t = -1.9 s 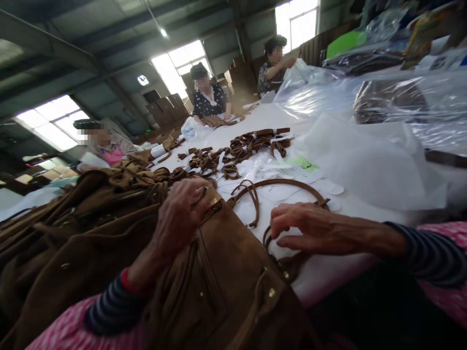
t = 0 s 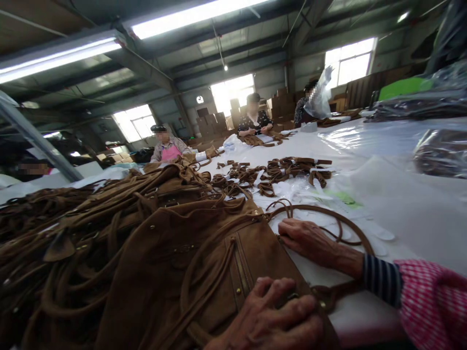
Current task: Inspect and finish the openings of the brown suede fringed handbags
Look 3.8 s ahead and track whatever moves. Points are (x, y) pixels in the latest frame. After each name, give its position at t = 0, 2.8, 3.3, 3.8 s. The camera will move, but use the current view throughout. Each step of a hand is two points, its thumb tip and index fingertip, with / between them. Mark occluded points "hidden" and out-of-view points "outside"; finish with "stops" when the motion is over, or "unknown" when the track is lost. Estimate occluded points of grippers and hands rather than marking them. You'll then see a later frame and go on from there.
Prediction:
brown suede fringed handbag: (212, 282) hidden (201, 134) (193, 169)

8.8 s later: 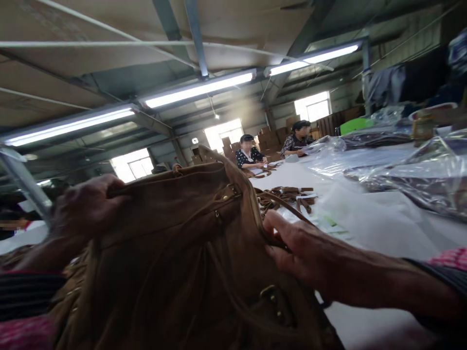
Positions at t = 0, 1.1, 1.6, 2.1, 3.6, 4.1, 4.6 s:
brown suede fringed handbag: (193, 267) (212, 274) (212, 272) (229, 296) (193, 286) (90, 143) (227, 294)
right hand: (272, 252)/(274, 252) (255, 230)/(252, 225) (290, 247)/(289, 249) (340, 318)/(343, 330) (266, 233)/(264, 241) (217, 34)/(217, 47) (274, 233)/(269, 232)

